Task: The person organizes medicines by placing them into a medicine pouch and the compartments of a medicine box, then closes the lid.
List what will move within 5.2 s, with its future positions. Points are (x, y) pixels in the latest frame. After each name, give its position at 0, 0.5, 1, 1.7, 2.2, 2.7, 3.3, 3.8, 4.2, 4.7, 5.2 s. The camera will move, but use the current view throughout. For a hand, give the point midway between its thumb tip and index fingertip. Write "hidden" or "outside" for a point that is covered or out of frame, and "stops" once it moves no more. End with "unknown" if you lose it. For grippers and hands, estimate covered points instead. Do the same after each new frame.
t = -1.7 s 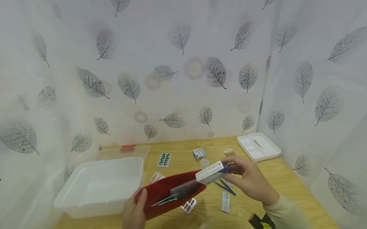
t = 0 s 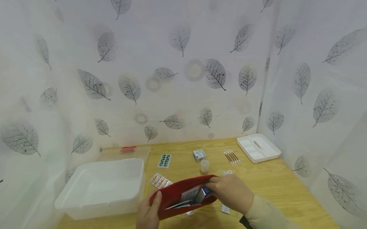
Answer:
red medicine pouch: (182, 195) (182, 194) (171, 194) (169, 193) (171, 195) (171, 193) (171, 193) (173, 196) (174, 194) stops
white and dark blue medicine carton: (202, 194) (201, 193) (196, 185) (192, 182) (192, 186) (193, 184) (192, 184) (195, 186) (196, 185) stops
pack of brown cotton swabs: (232, 157) (232, 157) (232, 157) (232, 157) (231, 157) (230, 156) (228, 157) (233, 157) (236, 149) (230, 141) (221, 145)
left hand: (162, 191) (161, 192) (141, 190) (140, 190) (142, 193) (144, 191) (144, 190) stops
right hand: (207, 191) (206, 189) (209, 189) (237, 160) (235, 164) (234, 165) (235, 164) (238, 157) (238, 149) (233, 141) (225, 150)

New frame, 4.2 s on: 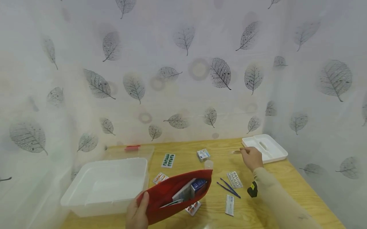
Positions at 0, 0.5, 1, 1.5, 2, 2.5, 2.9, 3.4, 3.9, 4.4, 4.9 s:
white and dark blue medicine carton: (198, 186) (199, 185) (200, 185) hidden hidden hidden (195, 178) (200, 184) (202, 186) (203, 186) (209, 187)
pack of brown cotton swabs: (239, 151) (233, 143) (221, 151) (199, 190) (197, 195) (195, 199) (186, 190) (191, 195) (191, 197) (193, 197) (199, 199)
blue plastic tweezers: (229, 188) (229, 188) (229, 188) (229, 188) (229, 188) (229, 188) (229, 188) (227, 186) (229, 184) (237, 161) (204, 189)
left hand: (149, 191) (148, 191) (149, 190) (154, 191) (158, 191) (155, 191) (145, 189) (149, 191) (150, 192) (152, 191) (159, 190)
right hand: (242, 149) (236, 142) (228, 152) (205, 188) (194, 197) (195, 192) (232, 172) (236, 195) (238, 192) (248, 168) (220, 185)

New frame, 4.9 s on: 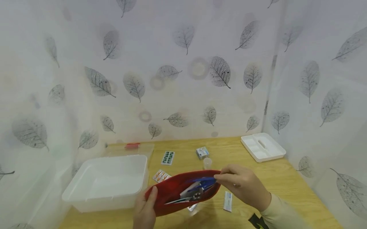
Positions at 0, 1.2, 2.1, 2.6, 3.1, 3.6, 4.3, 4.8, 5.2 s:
red medicine pouch: (181, 191) (183, 194) (173, 187) (162, 178) (154, 167) (155, 166) (154, 168) (157, 171) (168, 177)
white and dark blue medicine carton: (207, 183) hidden (198, 177) (185, 163) (175, 151) (177, 151) (178, 153) (181, 158) (193, 167)
pack of brown cotton swabs: (196, 195) hidden (189, 190) (178, 176) (170, 164) (172, 164) (172, 167) (175, 170) (185, 180)
blue plastic tweezers: (202, 185) (186, 201) (179, 193) (168, 181) (161, 169) (163, 168) (163, 171) (165, 174) (174, 182)
small orange-handled scissors: hidden hidden hidden (166, 198) (166, 198) (164, 194) (160, 197) (163, 205) (163, 209)
left hand: (158, 187) (162, 190) (143, 184) (134, 178) (125, 170) (127, 167) (128, 169) (131, 172) (139, 175)
right hand: (217, 181) (194, 201) (216, 173) (234, 182) (198, 188) (170, 198) (161, 203) (167, 210) (168, 216)

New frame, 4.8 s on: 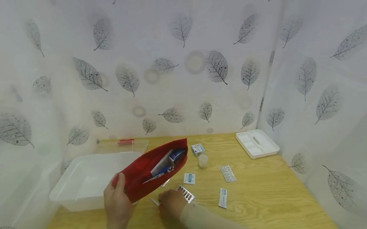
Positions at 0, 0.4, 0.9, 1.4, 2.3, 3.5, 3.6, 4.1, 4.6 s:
red medicine pouch: (153, 169) (163, 175) (163, 178) (167, 183) (172, 186) (173, 187) (173, 187) (169, 191) (165, 196)
white and dark blue medicine carton: (177, 156) (189, 166) (190, 170) (195, 180) hidden (200, 183) (198, 182) (194, 186) (192, 191)
pack of brown cotton swabs: (170, 169) (181, 179) (181, 183) (183, 190) hidden (190, 194) (188, 194) (184, 198) (180, 203)
blue plastic tweezers: (161, 173) (169, 181) (169, 183) (172, 189) (177, 193) (175, 195) (175, 195) (172, 198) (169, 202)
small orange-handled scissors: (158, 204) (158, 208) (193, 199) (220, 165) (184, 186) hidden hidden hidden hidden
left hand: (124, 171) (134, 175) (134, 178) (136, 179) (153, 182) (147, 184) (144, 184) (140, 187) (136, 192)
right hand: (162, 207) (163, 213) (188, 188) (223, 160) (191, 185) (204, 173) (212, 166) (213, 145) (203, 144)

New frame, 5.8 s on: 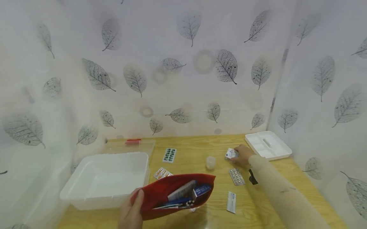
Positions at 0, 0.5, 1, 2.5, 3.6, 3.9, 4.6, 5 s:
red medicine pouch: (175, 194) (179, 189) (181, 182) (183, 186) (176, 186) (173, 186) (173, 187) (178, 189)
white and dark blue medicine carton: (201, 190) (206, 188) (205, 178) hidden (202, 179) (199, 178) (199, 179) (205, 186)
pack of brown cotton swabs: (190, 203) (193, 200) (194, 188) hidden hidden hidden hidden hidden
blue plastic tweezers: (178, 202) (180, 198) (181, 187) hidden hidden hidden hidden hidden
small light blue and white medicine carton: (232, 154) (234, 153) (229, 142) (195, 195) (190, 190) (186, 190) (185, 191) (189, 196)
silver blister pack of small pills: (237, 177) (237, 177) (237, 177) (237, 177) (237, 177) (237, 176) (237, 175) (243, 159)
left hand: (145, 189) (151, 184) (156, 183) (158, 181) (148, 180) (145, 180) (144, 181) (148, 184)
right hand: (232, 155) (234, 153) (235, 142) (197, 187) (241, 174) (239, 179) (241, 181) (247, 163)

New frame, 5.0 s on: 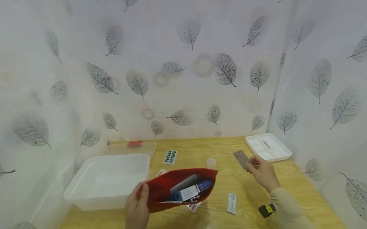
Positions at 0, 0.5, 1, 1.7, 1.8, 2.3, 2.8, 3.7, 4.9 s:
red medicine pouch: (178, 188) (182, 187) (180, 191) (190, 191) (190, 190) (186, 188) (189, 183) (210, 163) (224, 158)
white and dark blue medicine carton: (204, 185) (209, 185) (213, 188) (219, 194) (218, 192) (212, 187) (216, 181) (233, 160) (244, 158)
small light blue and white medicine carton: (188, 193) (192, 192) (193, 200) (194, 196) (194, 195) (195, 192) (200, 186) (216, 161) (227, 156)
silver blister pack of small pills: (242, 160) (224, 168) (183, 192) hidden hidden hidden hidden hidden hidden
left hand: (149, 183) (155, 183) (161, 183) (167, 185) (165, 183) (157, 179) (162, 171) (165, 167) (190, 201)
right hand: (246, 164) (233, 171) (190, 195) (176, 206) (175, 206) (219, 163) (217, 169) (237, 144) (252, 146)

